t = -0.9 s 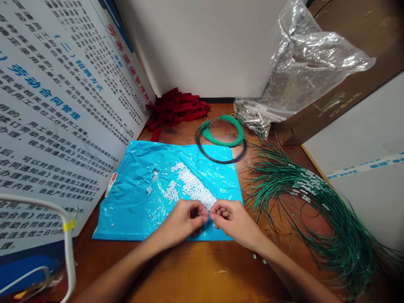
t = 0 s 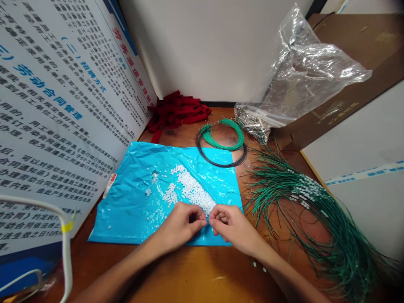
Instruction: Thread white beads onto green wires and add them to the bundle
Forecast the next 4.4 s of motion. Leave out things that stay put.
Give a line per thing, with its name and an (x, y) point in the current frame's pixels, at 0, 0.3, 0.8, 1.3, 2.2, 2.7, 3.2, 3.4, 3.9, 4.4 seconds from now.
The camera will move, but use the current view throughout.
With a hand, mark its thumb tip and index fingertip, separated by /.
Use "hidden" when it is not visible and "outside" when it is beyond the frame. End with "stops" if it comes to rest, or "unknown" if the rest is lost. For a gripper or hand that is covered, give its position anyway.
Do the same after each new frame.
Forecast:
thin green wire: (209, 218) (209, 215) (209, 216) (209, 215) (210, 216) (209, 217) (211, 215) (212, 213) (215, 209) (216, 209)
left hand: (206, 223)/(206, 228) (208, 218)/(207, 224) (211, 217)/(209, 221) (208, 216)/(207, 223) (207, 217)/(206, 224) (206, 217)/(207, 224) (201, 209)/(203, 211) (201, 206)/(205, 205) (204, 206)/(206, 207) (205, 207)/(206, 207)
right hand: (213, 222)/(211, 225) (212, 219)/(211, 223) (210, 220)/(209, 224) (211, 217)/(209, 222) (211, 219)/(210, 224) (210, 220)/(209, 224) (213, 218)/(211, 223) (214, 216)/(212, 220) (217, 211)/(216, 215) (218, 211)/(217, 215)

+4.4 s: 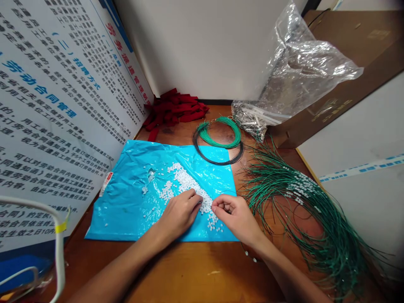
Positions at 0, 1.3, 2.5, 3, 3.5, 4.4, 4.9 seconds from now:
small white bead: hidden (201, 203) (206, 208) (205, 210) stops
left hand: (200, 204)/(202, 204) (200, 203)/(203, 204) (207, 213)/(205, 211) (208, 214)/(204, 212) (208, 213)/(205, 210) (208, 211)/(208, 210) (210, 215)/(206, 212)

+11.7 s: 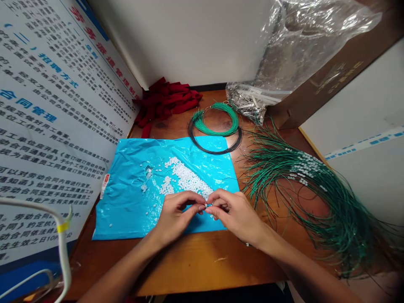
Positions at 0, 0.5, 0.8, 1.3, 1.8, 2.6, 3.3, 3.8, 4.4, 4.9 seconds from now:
thin green wire: (208, 205) (204, 204) (206, 201) (207, 199) (211, 202) (225, 202) (248, 218) (258, 192) (268, 208) (272, 213)
left hand: (204, 205)/(205, 205) (199, 202)/(199, 203) (183, 189)/(177, 185) (166, 177)/(162, 173) (169, 178)/(165, 175) (174, 178)/(173, 170) (234, 216)/(232, 219) (206, 188)/(205, 188) (252, 202)/(248, 206) (265, 212)/(263, 216)
right hand: (206, 209)/(206, 206) (207, 206)/(207, 207) (219, 220)/(221, 220) (224, 216)/(225, 221) (226, 217)/(224, 219) (247, 212)/(242, 217) (265, 225)/(256, 225) (365, 221)/(348, 218) (291, 233)/(279, 215) (285, 223)/(269, 214)

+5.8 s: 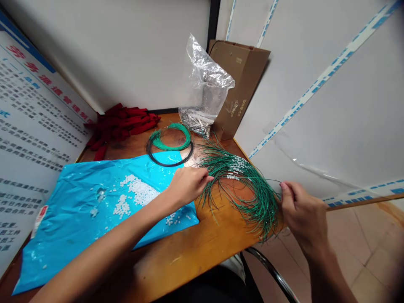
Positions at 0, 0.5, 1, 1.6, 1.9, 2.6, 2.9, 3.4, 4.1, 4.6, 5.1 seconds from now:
left hand: (211, 178)/(203, 183) (216, 174)/(216, 179) (221, 171)/(222, 174) (221, 173)/(218, 174) (167, 181)/(168, 184) (147, 195)/(151, 197) (149, 196)/(152, 199) (148, 195)/(149, 201) (150, 197)/(151, 202) (150, 196)/(150, 203) (160, 181)/(165, 175)
right hand: (282, 188)/(279, 187) (276, 185)/(277, 187) (256, 189)/(259, 195) (252, 183)/(254, 189) (211, 181)/(212, 186) (172, 150)/(173, 151) (171, 150)/(173, 150) (167, 142)/(170, 141) (168, 160)/(171, 161) (171, 164)/(172, 167) (165, 150)/(162, 154)

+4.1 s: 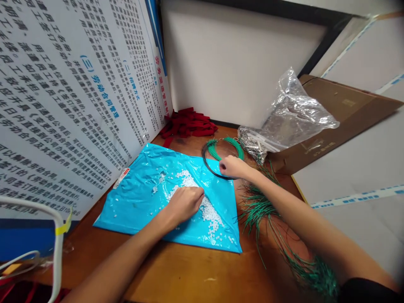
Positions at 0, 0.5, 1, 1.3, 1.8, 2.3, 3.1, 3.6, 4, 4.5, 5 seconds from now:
thin green wire: hidden hidden hidden hidden (246, 212) (229, 225) (226, 228) (224, 233) (222, 224) (212, 223) (215, 228)
left hand: (203, 196)/(200, 201) (203, 195)/(200, 201) (214, 185)/(218, 181) (219, 182)/(222, 178) (211, 191)/(211, 181) (203, 184)/(208, 182) (199, 183)/(200, 185) (201, 190)/(203, 187) (196, 184)/(198, 182) (201, 188)/(203, 188) (207, 194)/(209, 196)
right hand: (223, 168)/(224, 170) (223, 173)/(223, 176) (228, 159)/(222, 161) (262, 116)/(257, 128) (232, 180)/(229, 185) (217, 197)/(214, 203) (222, 210)/(222, 220) (223, 205)/(221, 209) (219, 207)/(222, 212) (214, 207)/(216, 216) (212, 208)/(212, 216)

